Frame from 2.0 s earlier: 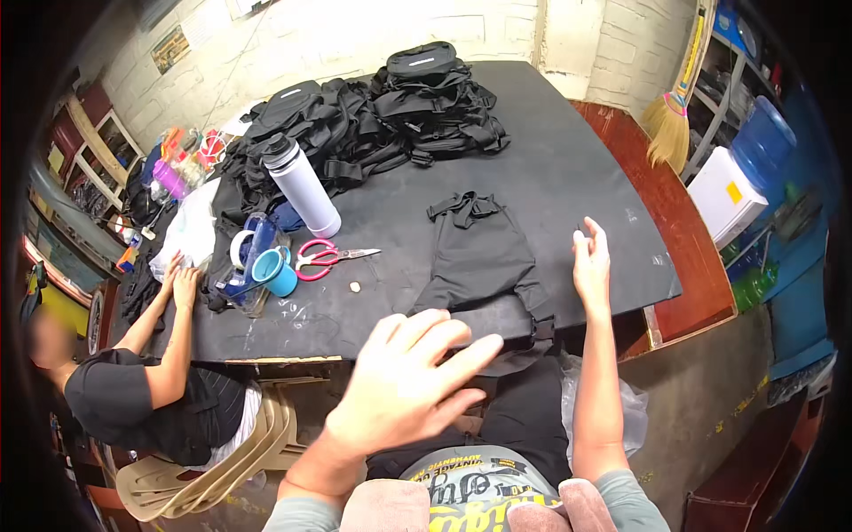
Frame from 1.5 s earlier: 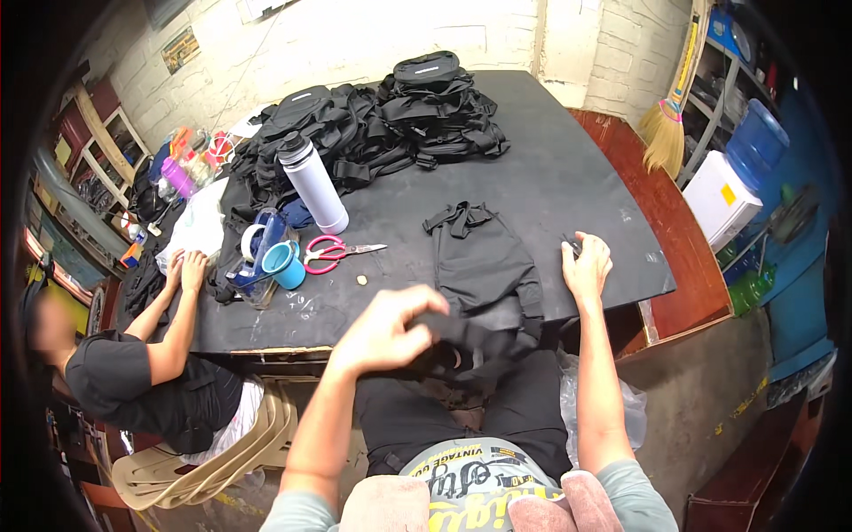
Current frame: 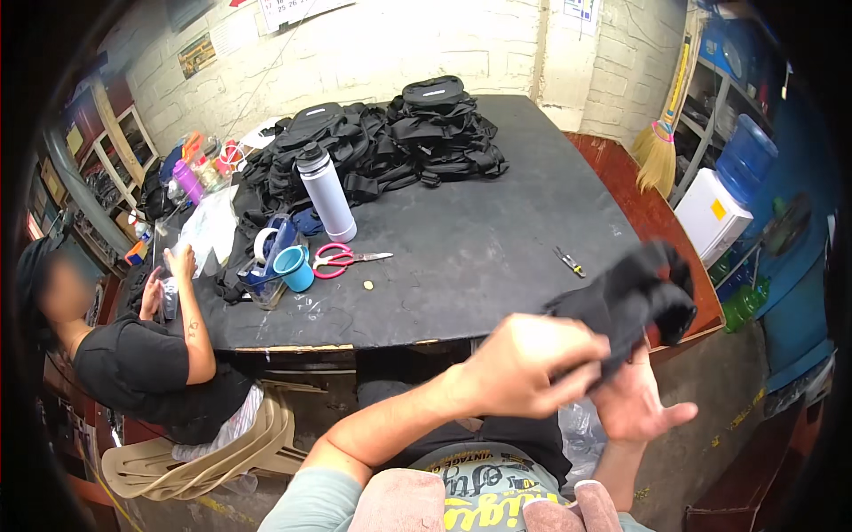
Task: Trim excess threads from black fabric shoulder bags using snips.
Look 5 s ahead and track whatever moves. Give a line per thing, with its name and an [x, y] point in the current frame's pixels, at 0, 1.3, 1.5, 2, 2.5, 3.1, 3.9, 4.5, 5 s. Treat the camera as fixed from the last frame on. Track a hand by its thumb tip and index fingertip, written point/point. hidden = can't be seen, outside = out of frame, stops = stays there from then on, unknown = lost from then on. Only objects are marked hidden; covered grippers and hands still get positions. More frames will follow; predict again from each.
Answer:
black fabric shoulder bag: [626, 303] [423, 112] [424, 110] hidden hidden hidden hidden hidden hidden
large clear plastic bag: [580, 436] [580, 436] [580, 436] [580, 436] [580, 436] [639, 451] [610, 467] [582, 454] [580, 467]
left hand: [587, 363]/[601, 329] [436, 319]/[426, 294] [439, 321]/[432, 295] [433, 315]/[432, 293] [517, 331]/[525, 303] [524, 332]/[534, 295] [601, 318]/[612, 285] [588, 318]/[604, 284] [593, 328]/[606, 289]
right hand: [642, 343]/[617, 315] [432, 121]/[434, 116] [448, 109]/[442, 101] [649, 370]/[653, 364] [578, 429]/[583, 430] [702, 487]/[699, 483] [585, 419]/[590, 418] [523, 433]/[529, 427] [572, 431]/[570, 429]

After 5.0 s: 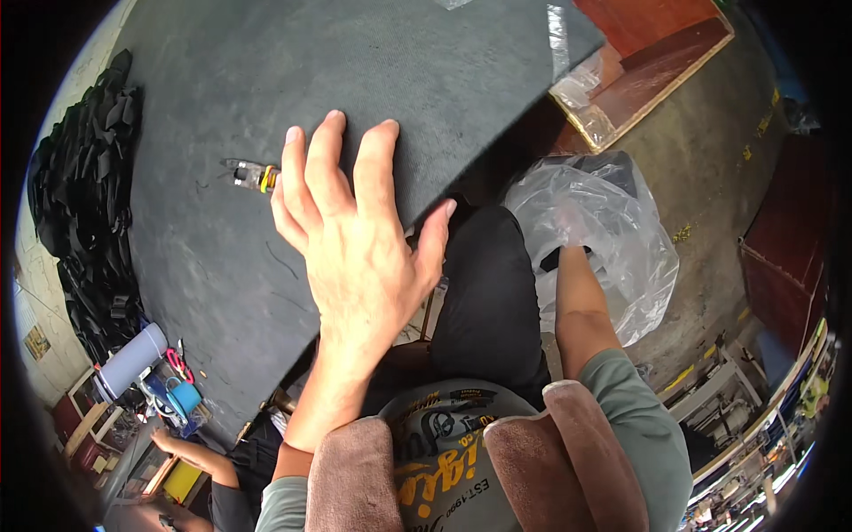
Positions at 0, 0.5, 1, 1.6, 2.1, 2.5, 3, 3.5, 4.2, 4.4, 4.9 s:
large clear plastic bag: [592, 242] [597, 240] [625, 249] [625, 249] [625, 249] [605, 240] [604, 275] [595, 262] [590, 232] stops
bunch of black shoulder bags with white logo: hidden hidden [617, 301] hidden [197, 89] stops
left hand: [430, 208]/[382, 126] [443, 208]/[388, 120] [439, 176]/[379, 99] [404, 251]/[331, 195] [393, 276]/[346, 235] [379, 289]/[326, 249] [513, 359]/[519, 329] [540, 272]/[537, 249] [364, 251]/[314, 175] [383, 256]/[327, 170] [375, 261]/[318, 174]
right hand: [561, 197]/[559, 189] [562, 194]/[573, 181] [624, 314]/[636, 299] unknown

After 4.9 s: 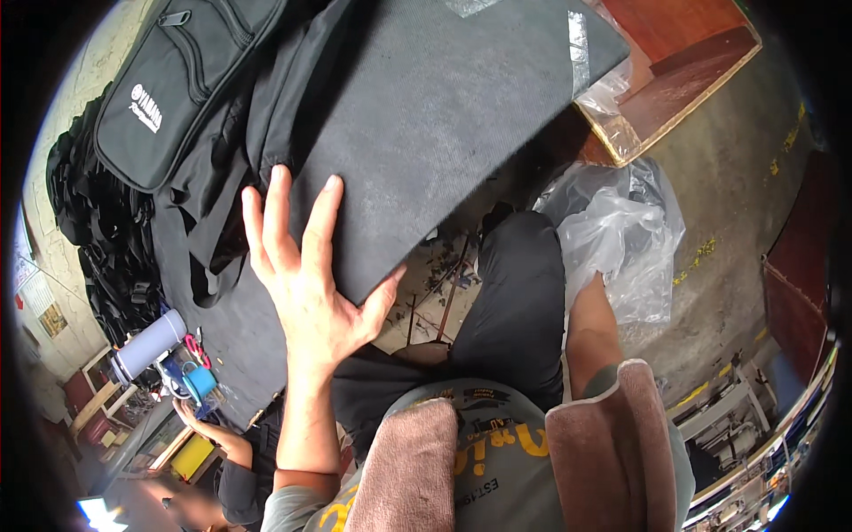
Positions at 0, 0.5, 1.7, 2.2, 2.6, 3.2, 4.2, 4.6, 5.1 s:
bunch of black shoulder bags: hidden [587, 289] hidden [121, 162] [146, 180] stops
black fabric shoulder bag: hidden hidden hidden hidden [567, 214] [567, 214] [545, 200] [557, 208] [520, 434]
left hand: [392, 267]/[340, 183] [392, 250]/[342, 172] [387, 276]/[336, 232] [380, 300]/[337, 258] [362, 328]/[316, 302] [436, 209]/[444, 177] [443, 234]/[443, 180] [449, 236]/[445, 185] [506, 361]/[496, 322]
right hand: [579, 196]/[589, 192] [603, 270]/[613, 269] unknown

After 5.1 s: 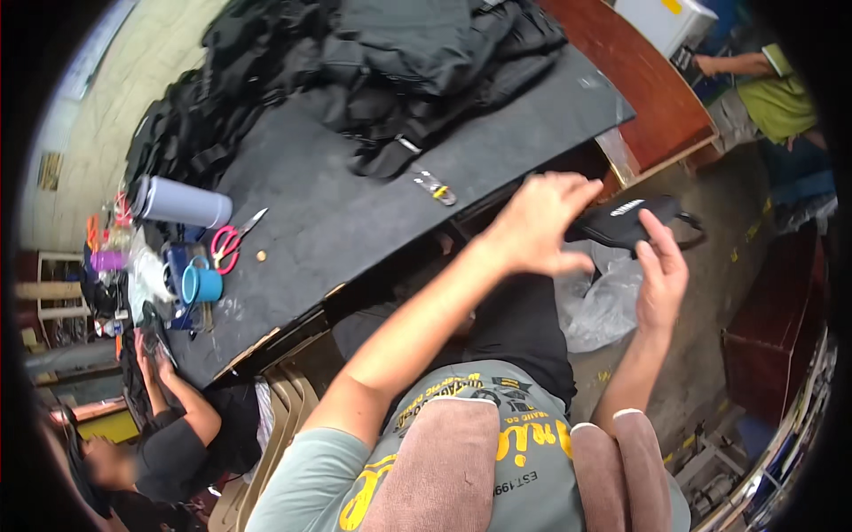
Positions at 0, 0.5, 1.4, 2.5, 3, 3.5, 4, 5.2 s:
small yellow and black thread snips: [434, 186] [431, 184] [425, 179] [359, 262] [326, 285] [330, 288] [408, 256] [471, 295]
black fabric shoulder bag: [623, 222] [272, 238] [255, 239] [277, 235] [278, 236] [281, 237] [275, 238] [294, 239]
left hand: [587, 238]/[591, 195] [232, 235]/[251, 240] [340, 256]/[332, 249] [323, 283]/[317, 279] [317, 291]/[313, 285] [316, 289]/[313, 287] [312, 274]/[304, 250] [376, 267]/[365, 248]
right hand: [635, 243]/[639, 214] [417, 175]/[343, 120] [439, 178]/[438, 168] [361, 264]/[367, 246] [342, 286]/[338, 272] [341, 286]/[338, 274] [385, 268]/[403, 268] [459, 305]/[473, 300]

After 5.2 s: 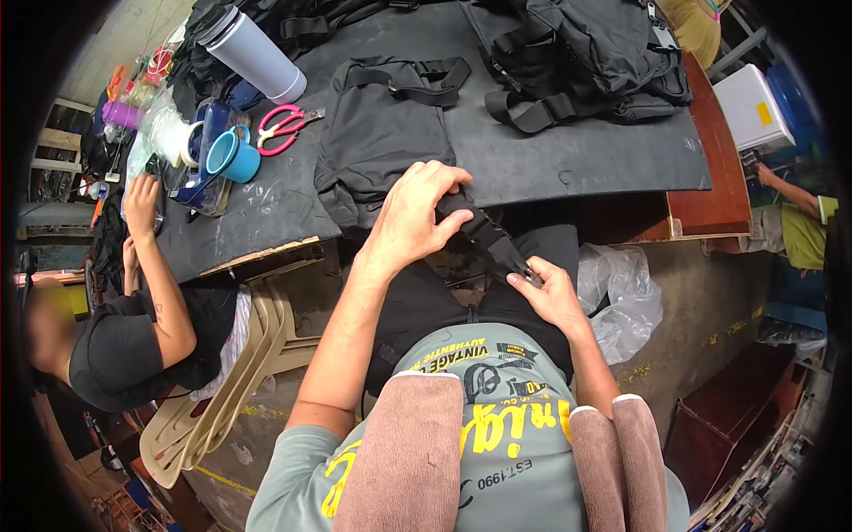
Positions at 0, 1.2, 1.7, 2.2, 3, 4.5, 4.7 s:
small yellow and black thread snips: [528, 275] [504, 221] [499, 219] [506, 228] [542, 221] [531, 199] [504, 212]
left hand: [465, 210]/[465, 187] [469, 197]/[468, 190] [462, 192]/[462, 187] [451, 166]/[457, 161] [451, 212]/[448, 203] [361, 223]/[352, 213] [390, 223]/[384, 211]
right hand: [510, 280]/[522, 280] [489, 219]/[502, 212] [483, 214]/[498, 209] [481, 225]/[490, 213] [517, 216]/[525, 213] [519, 201]/[524, 177] [488, 210]/[490, 186]

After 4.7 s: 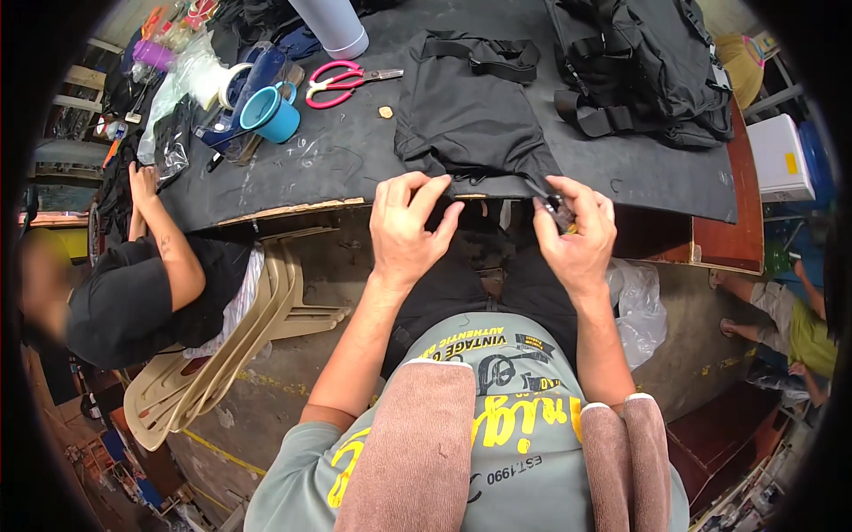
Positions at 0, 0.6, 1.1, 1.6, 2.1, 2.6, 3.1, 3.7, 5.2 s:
small yellow and black thread snips: [556, 207] [497, 198] [490, 203] [482, 210] [492, 214] [488, 207] [477, 215] [465, 211] [469, 211]
left hand: [439, 199]/[437, 185] [443, 195]/[439, 190] [428, 193]/[422, 184] [444, 199]/[441, 188] [434, 199]/[430, 195] [418, 204]/[411, 197] [422, 206]/[416, 199] [423, 208]/[415, 205] [428, 209]/[419, 208]
right hand: [540, 203]/[549, 180] [476, 203]/[490, 174] [472, 207]/[482, 184] [475, 217]/[480, 204] [471, 210]/[485, 198] [468, 211]/[482, 197] [457, 213]/[466, 193] [447, 213]/[456, 191] [449, 216]/[461, 196]

